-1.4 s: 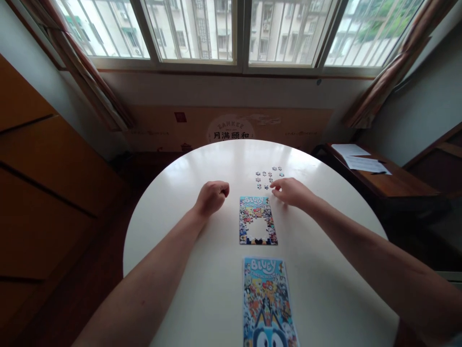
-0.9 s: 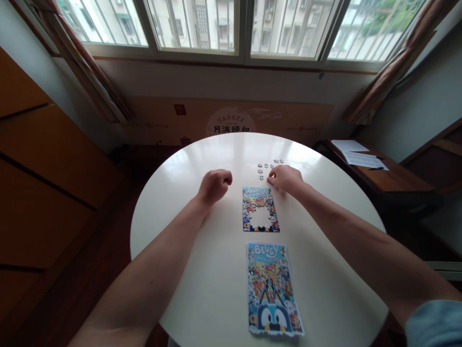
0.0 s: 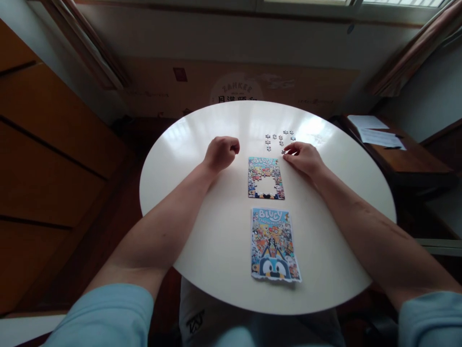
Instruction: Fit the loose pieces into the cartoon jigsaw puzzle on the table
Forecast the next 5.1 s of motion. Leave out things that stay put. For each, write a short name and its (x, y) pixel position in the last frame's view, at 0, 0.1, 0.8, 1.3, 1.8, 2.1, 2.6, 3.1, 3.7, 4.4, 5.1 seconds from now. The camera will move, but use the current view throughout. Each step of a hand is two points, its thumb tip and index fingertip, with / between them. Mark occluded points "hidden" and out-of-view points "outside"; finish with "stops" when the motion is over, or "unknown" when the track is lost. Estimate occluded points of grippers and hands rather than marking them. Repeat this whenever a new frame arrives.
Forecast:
left hand: (230, 150)/(238, 155) (230, 151)/(238, 155) (229, 152)/(236, 157) (229, 153)/(236, 157) (229, 153)/(236, 157) (230, 152)/(237, 156) (229, 151)/(237, 155) (229, 152)/(237, 156) (229, 152)/(236, 156) (229, 152)/(237, 156) (240, 153)/(250, 158)
right hand: (284, 155)/(284, 151) (284, 156)/(284, 151) (284, 156)/(283, 151) (283, 156)/(281, 153) (284, 156)/(282, 153) (285, 157)/(284, 151) (285, 157)/(283, 152) (285, 157)/(283, 152) (284, 156)/(282, 152) (285, 156)/(283, 152) (276, 157)/(274, 151)

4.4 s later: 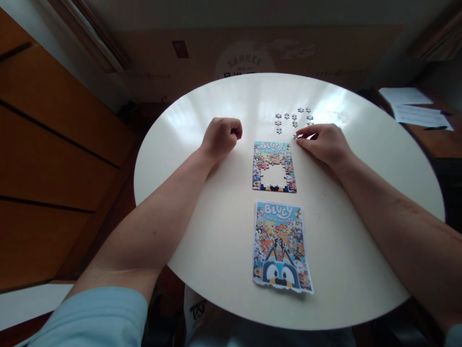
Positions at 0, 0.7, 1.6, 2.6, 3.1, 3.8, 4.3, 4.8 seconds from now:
small dark blue and white jigsaw piece: (295, 136) (284, 139) (272, 157) (273, 148) (269, 159) (265, 158) (262, 175) (260, 180)
left hand: (230, 136)/(239, 140) (242, 136)/(254, 142) (267, 155)/(266, 159) (271, 158)/(268, 161) (269, 160)/(264, 164) (265, 157)/(260, 162) (254, 166)/(253, 165) (254, 178)/(247, 172)
right hand: (297, 140)/(296, 135) (287, 140)/(285, 133) (276, 155)/(273, 148) (274, 151)/(276, 151) (270, 160)/(268, 161) (269, 163)/(269, 162) (268, 176)/(266, 181) (268, 181)/(263, 187)

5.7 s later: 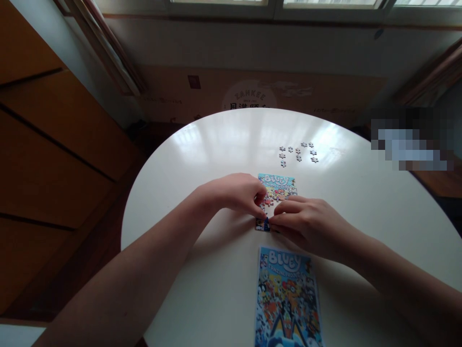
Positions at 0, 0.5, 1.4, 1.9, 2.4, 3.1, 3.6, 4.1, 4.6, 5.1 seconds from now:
small dark blue and white jigsaw piece: (266, 221) (266, 220) (267, 220) (267, 220) (267, 220) (266, 220) (269, 219) (270, 219) (269, 219) (294, 193)
left hand: (264, 218)/(253, 209) (259, 215)/(252, 210) (256, 208)/(244, 193) (255, 210)/(243, 192) (260, 216)/(245, 199) (261, 219)/(248, 204) (264, 219)/(252, 206) (262, 218)/(253, 206) (262, 218)/(251, 205) (261, 216)/(248, 202)
right hand: (275, 226)/(278, 233) (278, 225)/(278, 233) (308, 186)/(298, 185) (293, 214)/(285, 215) (285, 218)/(280, 222) (276, 220)/(275, 227) (279, 223)/(280, 228) (276, 225)/(279, 227) (275, 225)/(279, 227) (294, 203)/(299, 201)

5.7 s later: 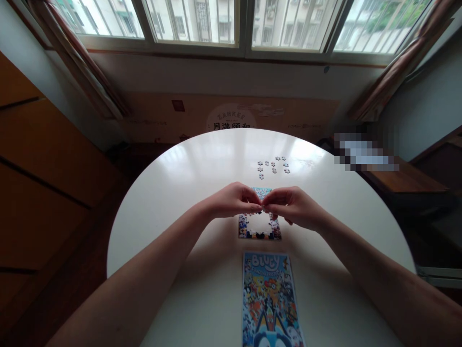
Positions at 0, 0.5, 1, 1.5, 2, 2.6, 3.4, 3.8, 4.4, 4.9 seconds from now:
small dark blue and white jigsaw piece: (262, 206) (265, 202) (267, 219) (269, 223) (269, 225) (270, 226) stops
left hand: (262, 211)/(261, 211) (266, 207)/(262, 205) (262, 220)/(262, 222) (257, 223)/(261, 229) (258, 224)/(260, 229) (256, 223)/(262, 231) (259, 224)/(261, 229) (260, 223)/(267, 229) (262, 227)/(268, 234) (262, 226)/(268, 232)
right hand: (263, 209)/(261, 208) (263, 210)/(266, 203) (270, 223)/(265, 219) (274, 223)/(271, 221) (276, 225)/(272, 226) (277, 227)/(271, 229) (278, 227)/(273, 230) (277, 220)/(276, 222) (275, 226)/(275, 227) (275, 226)/(277, 228)

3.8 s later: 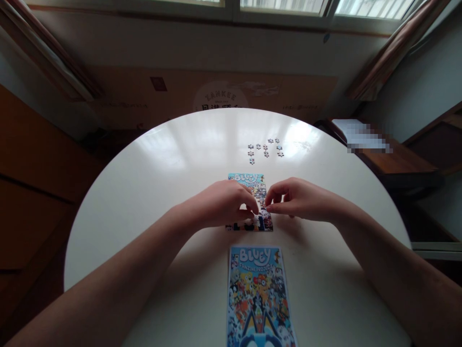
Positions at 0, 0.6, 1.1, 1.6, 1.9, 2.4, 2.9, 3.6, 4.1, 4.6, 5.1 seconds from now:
left hand: (249, 214)/(256, 220) (251, 218)/(258, 226) (252, 218)/(258, 224) (233, 170)/(235, 172) (217, 157)/(219, 161) (212, 154)/(214, 160) stops
right hand: (267, 211)/(267, 212) (266, 216)/(266, 218) (266, 217)/(268, 219) (259, 217)/(268, 216) (261, 195)/(268, 201) (288, 148)/(286, 147) (275, 137)/(277, 137) (286, 139)/(278, 133) (267, 142)/(261, 141) (256, 147)/(257, 145) (256, 146)/(257, 144)

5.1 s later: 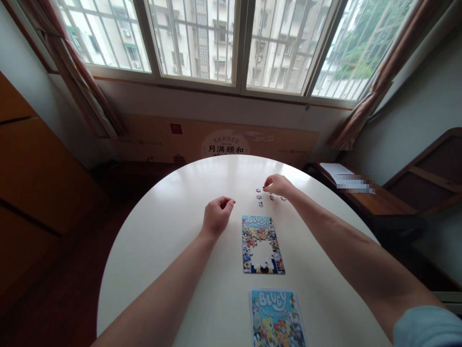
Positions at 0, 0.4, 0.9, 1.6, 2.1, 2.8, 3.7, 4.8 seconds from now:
small blue and white jigsaw piece: (264, 189) (264, 226) (254, 258) (255, 264) (256, 265) (258, 265) (262, 265) (262, 265)
left hand: (233, 201)/(235, 205) (237, 204)/(238, 206) (247, 217)/(247, 219) (251, 258)/(251, 259) (251, 261)/(249, 258) (252, 260)/(247, 258) (255, 260)/(242, 253) (229, 207)/(232, 212)
right hand: (265, 190)/(265, 188) (266, 226)/(260, 223) (260, 260)/(257, 262) (261, 260)/(256, 264) (265, 258)/(261, 262) (265, 267)/(267, 276) (289, 270)/(298, 267) (315, 196)/(318, 212)

